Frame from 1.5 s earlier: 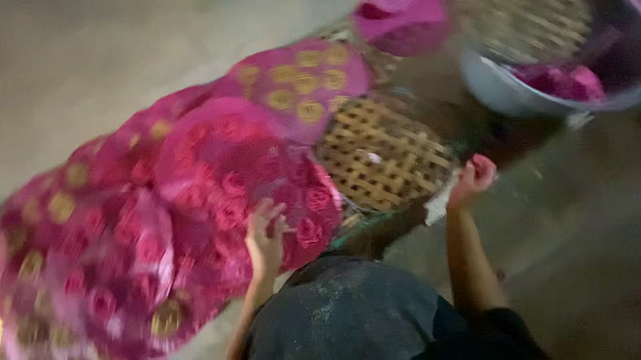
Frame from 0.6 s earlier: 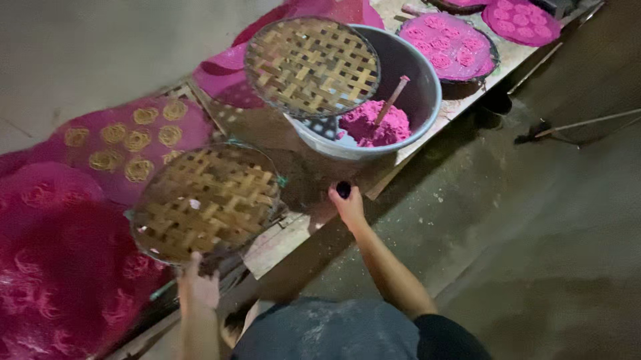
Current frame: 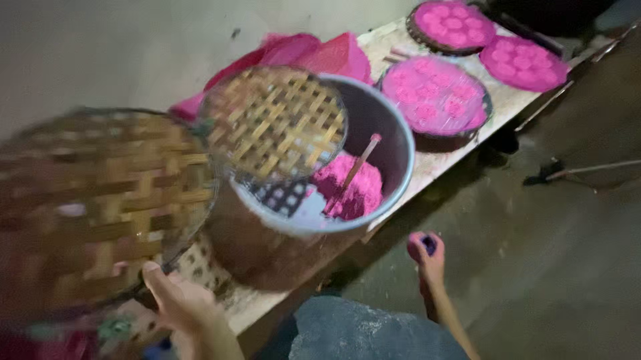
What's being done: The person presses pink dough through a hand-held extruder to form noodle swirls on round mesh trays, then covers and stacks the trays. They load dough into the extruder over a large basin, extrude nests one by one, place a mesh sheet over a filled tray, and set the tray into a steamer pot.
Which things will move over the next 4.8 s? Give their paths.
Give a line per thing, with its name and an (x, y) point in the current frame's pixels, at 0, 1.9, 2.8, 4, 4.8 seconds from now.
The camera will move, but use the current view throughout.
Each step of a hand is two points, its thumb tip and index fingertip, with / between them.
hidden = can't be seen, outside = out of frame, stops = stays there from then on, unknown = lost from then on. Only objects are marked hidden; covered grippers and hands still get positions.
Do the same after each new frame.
woven bamboo tray with green string handles: (95, 210) (533, 95) (505, 114) (417, 160) (398, 162)
pale pink mesh sheet with noodle nests: (433, 94) (433, 94) (371, 117) (446, 84) (375, 101)
small dark blue cup: (429, 244) (315, 101) stops
left hand: (145, 273)/(116, 303) (406, 156)/(403, 133) (396, 127)/(391, 125) (380, 125)/(365, 117) (324, 200)/(322, 186)
right hand: (418, 241)/(429, 233) outside/(637, 119) (594, 111)/(579, 100) (435, 122)/(422, 113) (413, 109)/(401, 106)

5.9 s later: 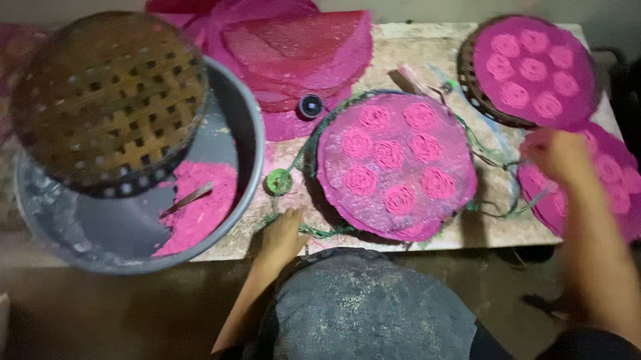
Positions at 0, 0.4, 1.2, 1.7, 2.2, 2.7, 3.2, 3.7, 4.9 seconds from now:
round woven bamboo tray: (108, 98) (108, 98) (108, 98) (108, 98) (108, 98) (108, 98) (202, 29) (403, 135) (366, 157)
pink mesh sheet with noodle nests: (591, 182) (591, 182) (591, 182) (591, 182) (591, 182) (591, 182) (591, 182) (591, 182) (602, 173)
small dark blue cup: (311, 105) (303, 102) (376, 107) (381, 214) (462, 140) (449, 134) hidden hidden hidden
small orange cup: hidden hidden hidden (366, 220) (364, 201) (364, 201) (364, 201) hidden hidden
left hand: (304, 236)/(304, 210) (284, 245)/(274, 220) (302, 237)/(302, 216) (347, 237)/(348, 218) (315, 230)/(313, 213) (93, 164)/(67, 165) (154, 120)/(121, 93) (331, 177)/(307, 148) (509, 139)/(497, 131)
right hand: (518, 149)/(524, 135) (301, 114)/(299, 82) (370, 125)/(372, 98) (379, 238)/(368, 198) (444, 149)/(471, 125) (459, 124)/(473, 106) (434, 114)/(439, 89) (475, 158)/(487, 134) (640, 197)/outside

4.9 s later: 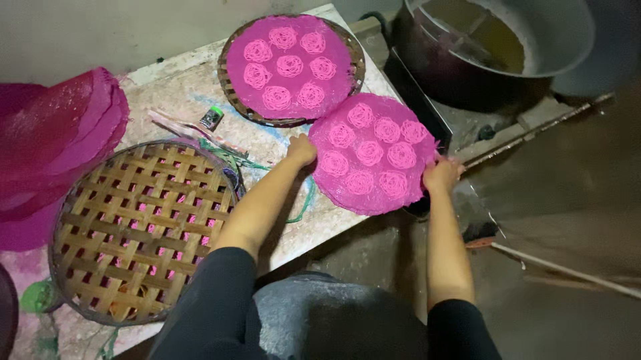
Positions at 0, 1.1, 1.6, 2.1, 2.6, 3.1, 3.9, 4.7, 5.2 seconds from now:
pink mesh sheet with noodle nests: (372, 153) (282, 152) (137, 216) (135, 222) stops
small green cup: (40, 297) (40, 297) (29, 299) (17, 302) (2, 317) (19, 283) (102, 151) (171, 278) (161, 276)
small yellow-green cup: hidden hidden hidden hidden hidden hidden (114, 154) (151, 137) (151, 137)
small blue cup: hidden hidden hidden hidden hidden (19, 289) (42, 245) stops
left hand: (312, 140)/(303, 134) (200, 138)/(201, 126) (49, 256)/(45, 248) (54, 291)/outside (60, 316)/outside (46, 330)/outside outside outside (53, 324)/outside
right hand: (427, 154)/(435, 147) (358, 111)/(363, 111) (223, 155)/(225, 153) (200, 179)/(197, 170) (40, 303)/(34, 290) (35, 261)/(23, 263) (123, 138)/(111, 131) (191, 262)/(191, 254) (295, 124)/(291, 124)

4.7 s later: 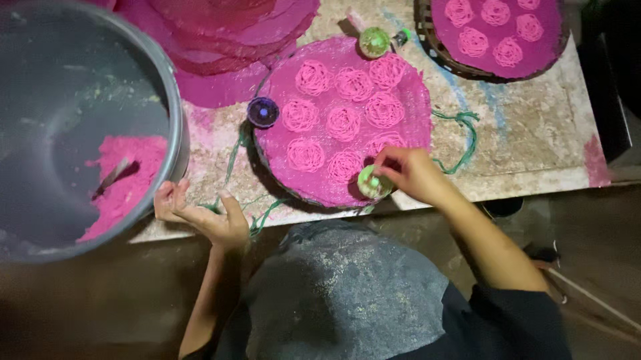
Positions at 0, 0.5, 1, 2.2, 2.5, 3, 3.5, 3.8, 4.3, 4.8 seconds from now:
woven bamboo tray with green string handles: hidden hidden hidden hidden hidden hidden hidden hidden (334, 214) (535, 273)
bamboo tray lined with pink mesh and noodle nests: (495, 28) (495, 28) outside (379, 21) (331, 83) (333, 105) (333, 105) (333, 105) (368, 107) outside
pink mesh sheet with noodle nests: (343, 122) (343, 122) (343, 122) (343, 122) hidden hidden hidden hidden (348, 213) (593, 291)
left hand: (222, 195)/(186, 183) (274, 182)/(238, 173) (312, 182)/(283, 177) (243, 93)/(249, 78) (245, 151)/(239, 140) (249, 172)/(242, 160) (215, 192)/(206, 187) (199, 161)/(200, 140) (214, 40)/(234, 11) outside
right hand: (377, 174)/(377, 167) (476, 77)/(471, 76) (516, 40)/(529, 33) (476, 77)/(472, 43) (423, 104)/(415, 80) (422, 107)/(422, 85) (445, 120)/(453, 114) (498, 51)/(501, 53) outside outside

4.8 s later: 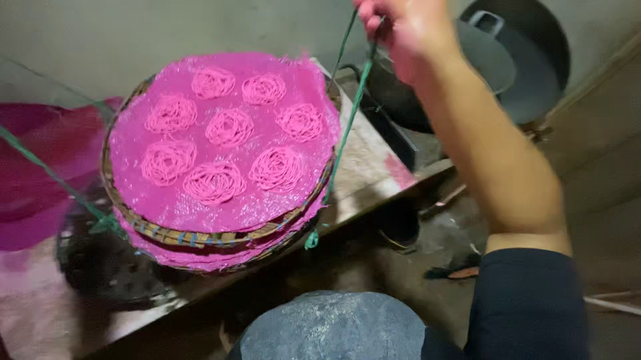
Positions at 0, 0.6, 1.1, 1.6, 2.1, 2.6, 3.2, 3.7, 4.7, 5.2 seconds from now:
woven bamboo tray with green string handles: (235, 264) (417, 156) (458, 90) (455, 88) (447, 100) hidden hidden hidden hidden hidden
bamboo tray lined with pink mesh and noodle nests: (225, 140) (447, 29) (478, 1) (468, 17) (461, 33) (470, 24) (470, 24) (470, 24) (470, 24) hidden
pink mesh sheet with noodle nests: (215, 256) (420, 135) (459, 77) (462, 74) (444, 88) (452, 88) (452, 88) (452, 88) (452, 88) hidden
large metal pot lid: (531, 65) (531, 65) (531, 65) (531, 65) (531, 65) (531, 65) (531, 65) (531, 65) (471, 26) (429, 42)
left hand: (23, 25)/outside outside unknown
right hand: (375, 1)/(372, 2) outside outside outside (527, 42)/(520, 42) (482, 82)/(478, 73) (469, 88)/(466, 82) outside outside outside

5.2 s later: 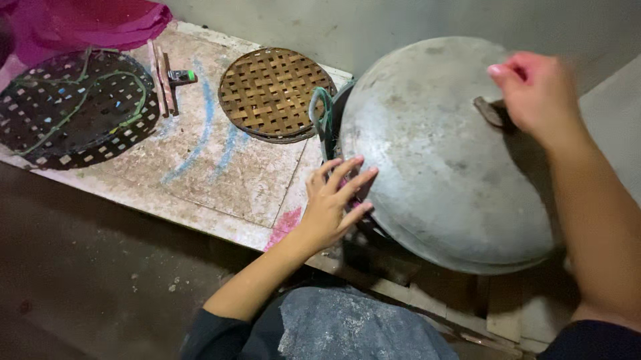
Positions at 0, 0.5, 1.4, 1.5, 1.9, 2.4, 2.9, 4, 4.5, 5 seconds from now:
large metal pot lid: (456, 155) (429, 162) (426, 166) (424, 165) (424, 165) hidden hidden hidden hidden hidden
empty red mesh sheet: (75, 12) (75, 12) (75, 12) (75, 12) (75, 12) (75, 12) (75, 12) (86, 8) outside (97, 93)
left hand: (371, 207)/(374, 171) (350, 197)/(349, 163) (344, 184)/(343, 152) (330, 188)/(326, 154) (179, 227)/(181, 206) (43, 220)/(35, 203) (2, 157)/outside (7, 128)/(18, 119) (9, 102)/(16, 89) (44, 102)/(28, 78)
right hand: (494, 71)/(502, 80) (444, 85)/(452, 92) (441, 84)/(454, 86) (435, 85)/(457, 68) (234, 214)/(235, 205) (67, 215)/(64, 200) (47, 131)/(44, 126) (70, 14)/(84, 11) outside (161, 93)/(163, 98)

